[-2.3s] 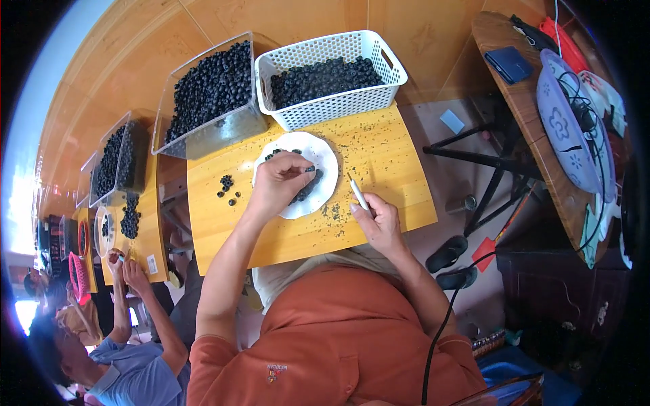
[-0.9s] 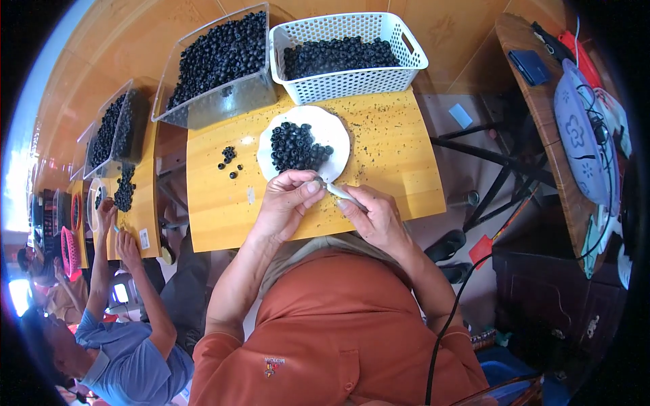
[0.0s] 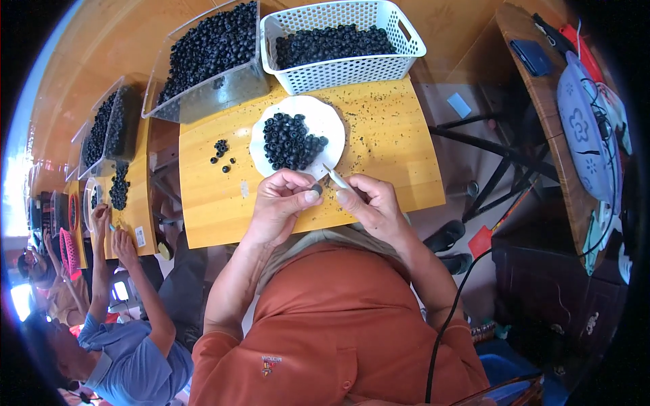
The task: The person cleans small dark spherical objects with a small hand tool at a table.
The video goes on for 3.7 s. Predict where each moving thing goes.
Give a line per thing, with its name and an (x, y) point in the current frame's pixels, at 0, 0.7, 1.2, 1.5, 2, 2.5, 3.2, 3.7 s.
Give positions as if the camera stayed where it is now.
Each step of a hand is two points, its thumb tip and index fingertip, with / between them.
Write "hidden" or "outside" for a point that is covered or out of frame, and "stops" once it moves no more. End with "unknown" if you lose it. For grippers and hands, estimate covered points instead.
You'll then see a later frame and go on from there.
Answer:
right hand: (339, 194)/(336, 193) (333, 191)/(326, 190) (343, 190)/(336, 176) (340, 194)/(338, 179) (329, 198)/(351, 197) (329, 198)/(350, 194) stops

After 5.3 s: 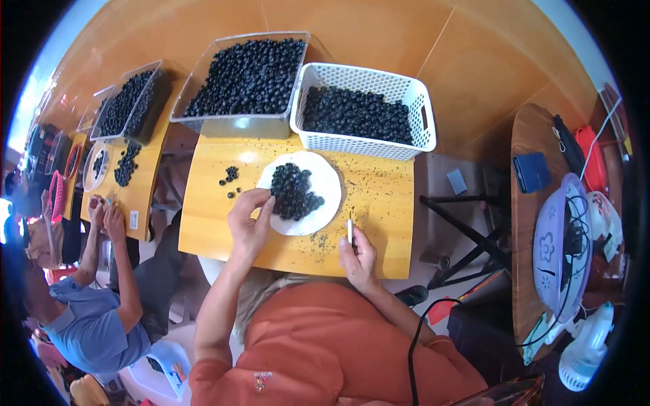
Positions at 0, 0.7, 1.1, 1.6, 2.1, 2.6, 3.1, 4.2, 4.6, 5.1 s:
small white utility knife: (350, 232) (353, 227) (357, 230) (356, 232) (355, 232) (352, 229) (352, 228) (351, 226) (351, 229) (318, 241)
left hand: (272, 200)/(269, 194) (273, 214)/(268, 202) (277, 212)/(274, 201) (279, 209)/(276, 197) (279, 210)/(277, 203) (279, 219)/(280, 214) (277, 222)/(279, 212) (280, 222)/(283, 215) stops
right hand: (343, 240)/(344, 224) (345, 236)/(347, 221) (347, 238)/(352, 224) (346, 239)/(354, 227) (346, 239)/(352, 227) (343, 238)/(350, 225) (343, 236)/(349, 224) (343, 235)/(348, 224) (342, 236)/(349, 224) (314, 249)/(319, 233)

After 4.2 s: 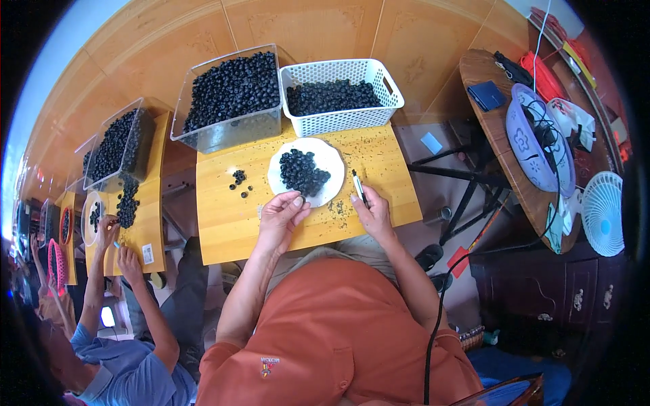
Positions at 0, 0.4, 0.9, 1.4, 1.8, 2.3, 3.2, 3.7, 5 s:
small white utility knife: (359, 189) (359, 190) (337, 204) (327, 214) (324, 219) (324, 221) (327, 223) (341, 206) (355, 207)
small dark round bead: (303, 198) (305, 198) (304, 200) (303, 208) (306, 213) (307, 216) (310, 218) (311, 227) hidden
left hand: (297, 201)/(298, 194) (299, 201)/(301, 195) (297, 203)/(299, 196) (296, 211)/(298, 204) (297, 214)/(300, 210) (300, 217)/(301, 214) (302, 219)/(304, 214) (306, 226)/(305, 221) (315, 146)/(312, 143)
right hand: (354, 198)/(355, 188) (354, 198)/(356, 188) (336, 213)/(335, 198) (333, 222)/(332, 206) (331, 225)/(330, 209) (330, 230)/(329, 212) (333, 230)/(330, 215) (343, 216)/(343, 202) (349, 218)/(344, 217)

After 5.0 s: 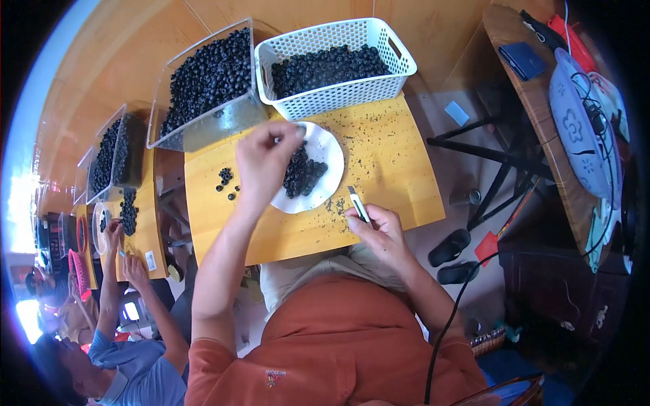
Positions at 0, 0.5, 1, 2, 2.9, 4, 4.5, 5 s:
small white utility knife: (359, 206) (378, 211) (373, 209) (361, 204) (336, 214) (331, 204) (337, 193) (367, 188)
small dark round bead: hidden hidden hidden (305, 188) (314, 203) (308, 211) (316, 204) hidden
left hand: (300, 134)/(296, 131) (320, 166)/(325, 156) (321, 173)/(325, 165) (294, 186)/(303, 180) (301, 201)/(309, 197) (299, 211)/(303, 209) (308, 207)/(309, 202) (307, 86)/(302, 79)
right hand: (351, 221)/(346, 218) (369, 224)/(364, 223) (366, 223)/(362, 223) (354, 217)/(349, 214) (338, 223)/(339, 204) (326, 218)/(325, 207) (335, 205)/(332, 207) (362, 199)/(359, 203)

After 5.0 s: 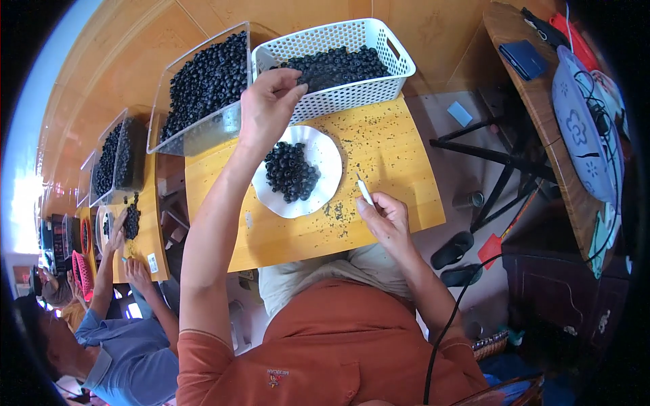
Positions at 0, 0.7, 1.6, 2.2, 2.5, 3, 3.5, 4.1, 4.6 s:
small white utility knife: (366, 193) (371, 196) (373, 196) (343, 196) (336, 204) (336, 204) (326, 216) (325, 210) (323, 215)
small dark round bead: hidden hidden (319, 173) (325, 198) (319, 208) (314, 208) (309, 208) (301, 221) (308, 217)
left hand: (303, 91)/(298, 84) (312, 177)/(317, 168) (317, 181)/(322, 171) (315, 202)/(314, 191) (307, 208)/(311, 203) (306, 211)/(309, 204) (301, 211)/(299, 205) (301, 224)/(290, 222) (305, 220)/(296, 218)
right hand: (360, 204)/(358, 209) (364, 208)/(361, 208) (365, 209)/(363, 209) (331, 205)/(329, 194) (322, 212)/(321, 202) (329, 217)/(328, 199) (334, 225)/(334, 208) (339, 221)/(336, 207) (328, 225)/(325, 206)

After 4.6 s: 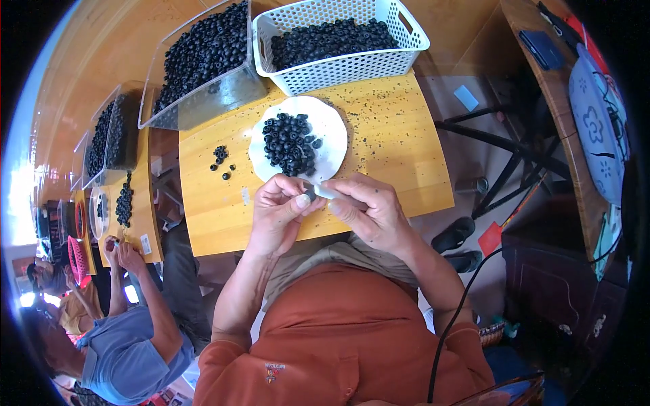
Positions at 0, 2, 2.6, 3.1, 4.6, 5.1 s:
small white utility knife: (326, 193) (378, 170) (372, 174) (342, 183) (342, 188) (364, 166)
small dark round bead: hidden (323, 148) (312, 159) (317, 166) (334, 195) (335, 175)
left hand: (306, 198)/(297, 196) (320, 154)/(328, 144) (308, 162)/(306, 152) (310, 169)/(309, 161) (324, 195)/(328, 189) (326, 174)/(326, 167)
right hand: (332, 204)/(328, 183) (366, 186)/(363, 182) (361, 187)/(360, 184) (346, 193)/(346, 181) (338, 200)/(337, 185) (358, 179)/(355, 191)

